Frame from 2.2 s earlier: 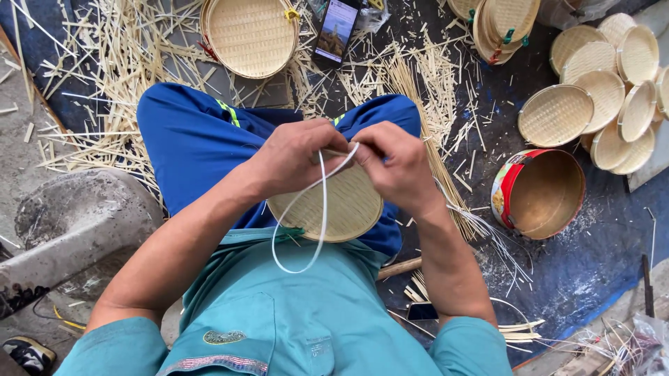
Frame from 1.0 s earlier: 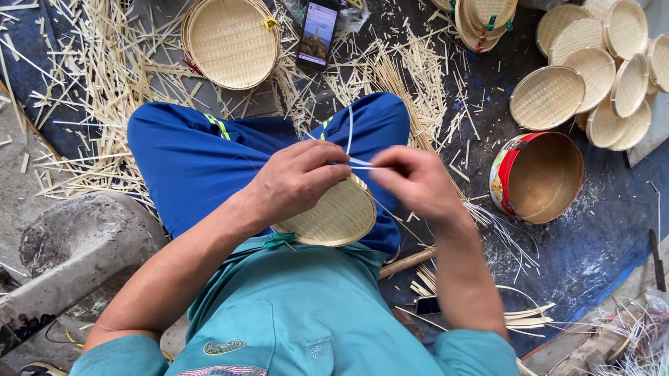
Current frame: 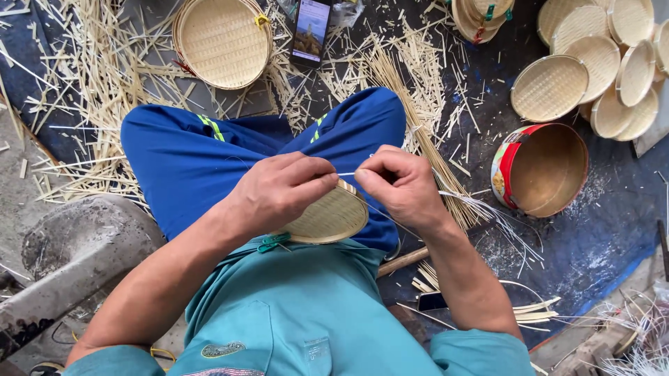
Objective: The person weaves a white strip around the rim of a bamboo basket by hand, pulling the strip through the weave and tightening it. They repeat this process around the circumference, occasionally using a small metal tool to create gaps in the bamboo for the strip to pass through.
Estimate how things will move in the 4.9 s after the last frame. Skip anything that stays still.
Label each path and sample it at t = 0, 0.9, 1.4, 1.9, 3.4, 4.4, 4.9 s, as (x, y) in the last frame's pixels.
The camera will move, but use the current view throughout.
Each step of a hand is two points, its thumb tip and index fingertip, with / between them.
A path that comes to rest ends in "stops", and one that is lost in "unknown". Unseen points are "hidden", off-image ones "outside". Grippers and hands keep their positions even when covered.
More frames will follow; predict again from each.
round woven bamboo basket: (317, 207) (300, 191) (293, 187) (297, 191) (304, 197) stops
thin white binding strip: (347, 173) (264, 123) (260, 116) (264, 122) (275, 125) hidden hidden
left hand: (317, 194)/(335, 177) (268, 153)/(281, 146) (270, 156)/(278, 146) (267, 171)/(275, 152) (286, 158)/(294, 150) (292, 149)/(295, 149) (297, 152)/(299, 151)
right hand: (357, 177)/(357, 182) (335, 149)/(331, 143) (306, 158)/(302, 151) (293, 155)/(284, 161) (316, 150)/(313, 148) (305, 143)/(309, 147) (299, 122)/(274, 100)

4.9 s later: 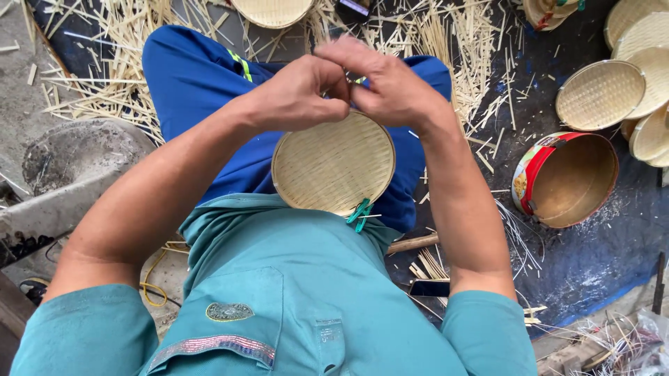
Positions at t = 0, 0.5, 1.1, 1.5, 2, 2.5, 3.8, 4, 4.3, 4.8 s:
thin white binding strip: hidden (422, 77) (265, 216) (272, 222) (296, 229) (299, 233) (279, 230) (278, 233) (325, 324) (295, 268)
left hand: (338, 110)/(338, 109) (344, 120)/(332, 121) (326, 127)/(327, 120) (327, 115)/(329, 111) (333, 118)/(336, 115) (341, 121)/(343, 117) stops
right hand: (350, 75)/(330, 42) (514, 58)/(520, 52) (448, 337)/(445, 325) (492, 136)/(501, 129) (535, 306)/(601, 253) (474, 375)/(480, 350) (390, 64)/(392, 68) (383, 63)/(387, 69) (380, 67)/(380, 74) (367, 77)/(367, 84)

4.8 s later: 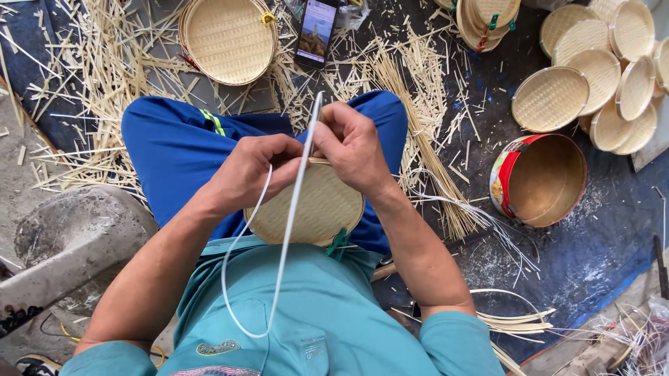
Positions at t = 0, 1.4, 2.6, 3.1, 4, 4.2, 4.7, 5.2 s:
round woven bamboo basket: (305, 204) (259, 166) (299, 203) (299, 203) (299, 203) (299, 203) (299, 204) (289, 196)
thin white binding strip: (274, 308) (276, 198) (323, 246) (310, 242) (302, 239) (280, 236) (283, 248) (275, 222)
small metal awl tool: hidden hidden (316, 153) (315, 155) (315, 155) (315, 134) hidden hidden
left hand: (303, 165)/(305, 158) (223, 126)/(227, 117) (303, 181)/(307, 157) (304, 182)/(308, 158) (302, 179)/(311, 156) (305, 178)/(312, 156) (310, 185)/(315, 164) (292, 168)/(297, 156)
right hand: (314, 124)/(316, 129) (359, 279)/(369, 268) (328, 133)/(332, 123) (328, 132)/(331, 123) (323, 140)/(327, 125) (315, 151)/(319, 143) (309, 158)/(314, 145) (322, 169)/(326, 156)

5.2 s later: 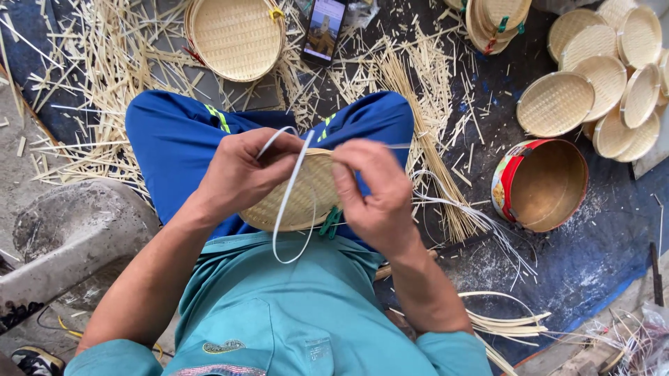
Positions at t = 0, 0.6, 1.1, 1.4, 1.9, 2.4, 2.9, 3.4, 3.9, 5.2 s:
round woven bamboo basket: (294, 191) (280, 190) (283, 187) (284, 189) (267, 156) (299, 192) (296, 192) (288, 190) (287, 191) (300, 192)
thin white binding strip: (279, 217) (234, 200) (161, 205) (146, 213) (252, 170) (362, 170) (277, 187) (273, 175) (284, 169) (305, 167)
left hand: (298, 162)/(303, 150) (280, 157)/(283, 145) (275, 154)/(276, 144) (278, 155)/(281, 145) (230, 115)/(232, 105) (313, 150)/(303, 130) (300, 149)/(301, 132) (296, 138)/(297, 133) (298, 139)/(296, 134) (306, 141)/(300, 136)
right hand: (329, 165)/(334, 152) (289, 168)/(300, 172) (293, 176)/(288, 169) (280, 168)/(283, 167) (312, 257)/(316, 251) (320, 77)/(323, 58) (401, 93)/(392, 85) (303, 157)/(303, 145) (307, 160)/(309, 156) (317, 141)/(318, 138)

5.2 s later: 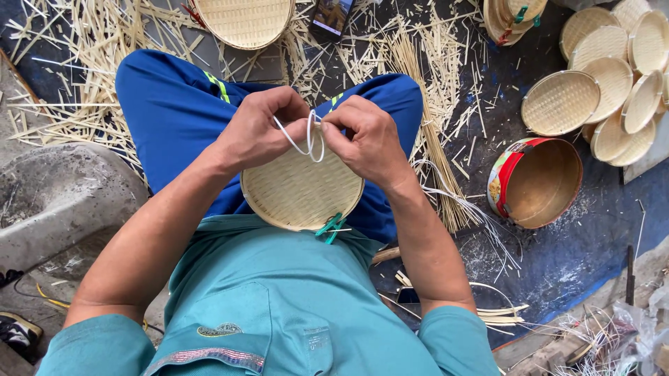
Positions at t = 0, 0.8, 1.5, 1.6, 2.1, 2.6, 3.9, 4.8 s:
round woven bamboo basket: (302, 179) (310, 179) (305, 175) (304, 180) (306, 187) (316, 184) (311, 183) (314, 179)
thin white binding strip: (309, 153) (300, 169) (290, 184) (310, 168) (315, 215) (340, 20) (342, 122) (362, 101)
small metal awl tool: hidden hidden (291, 242) (323, 227) hidden hidden hidden hidden
left hand: (312, 125)/(306, 120) (316, 135)/(323, 122) (312, 132)/(318, 122) (311, 133)/(319, 121) (318, 139)/(322, 120) (326, 143)/(303, 78) (310, 148)/(325, 134) (302, 131)/(311, 128)
right hand: (324, 126)/(326, 124) (325, 111)/(332, 119) (293, 226)/(298, 231) (327, 207)/(325, 216) (326, 145)/(321, 125) (330, 123)/(331, 126) (347, 128)/(353, 133) (357, 138)/(362, 138)

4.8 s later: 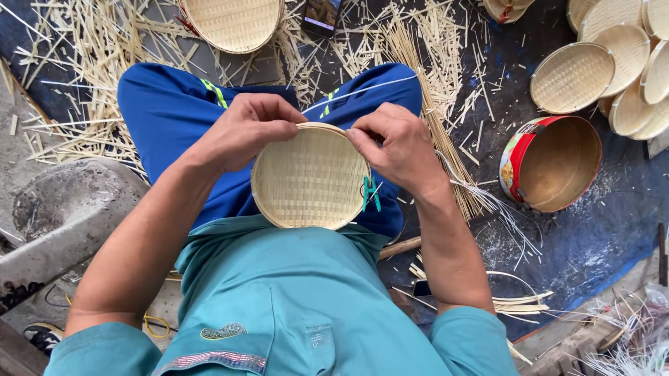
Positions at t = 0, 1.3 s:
round woven bamboo basket: (311, 176) (296, 178)
right hand: (352, 132)/(357, 131) (320, 128)/(324, 133)

